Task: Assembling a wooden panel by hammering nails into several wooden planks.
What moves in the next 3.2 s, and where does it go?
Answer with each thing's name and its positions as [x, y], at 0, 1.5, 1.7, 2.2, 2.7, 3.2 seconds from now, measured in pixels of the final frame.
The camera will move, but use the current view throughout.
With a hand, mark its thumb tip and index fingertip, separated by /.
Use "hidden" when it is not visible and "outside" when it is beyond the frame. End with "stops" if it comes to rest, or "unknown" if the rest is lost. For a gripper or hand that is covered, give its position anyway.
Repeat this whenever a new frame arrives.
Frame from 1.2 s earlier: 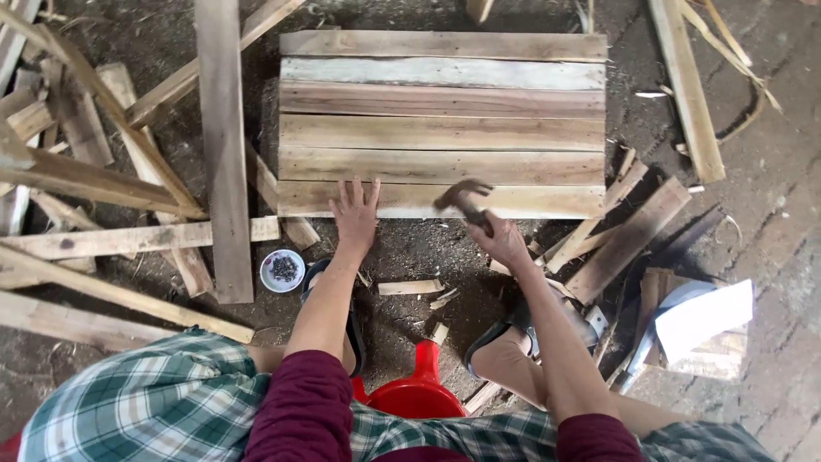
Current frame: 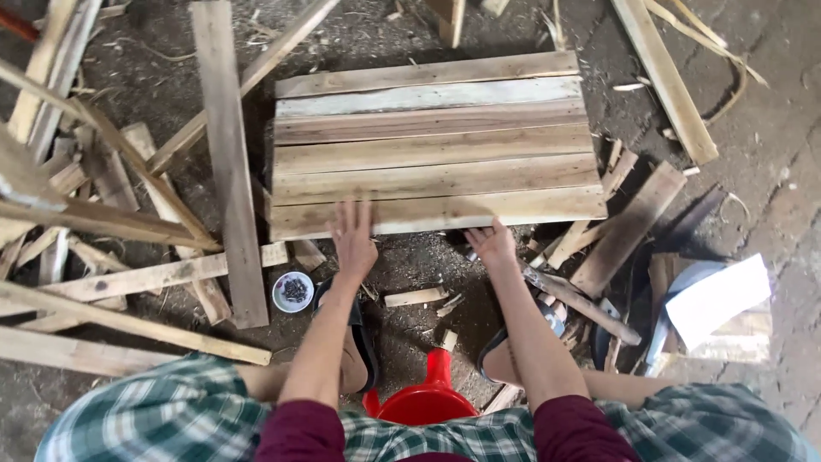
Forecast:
left hand: [365, 237]/[364, 200] [273, 239]/[291, 236] [284, 248]/[299, 241] [292, 254]/[307, 249] [293, 256]/[287, 254] [285, 255]/[292, 256]
right hand: [497, 218]/[488, 218] [524, 212]/[512, 220] [509, 215]/[499, 222] [507, 224]/[496, 229] [500, 228]/[492, 228] [478, 228]/[471, 228]

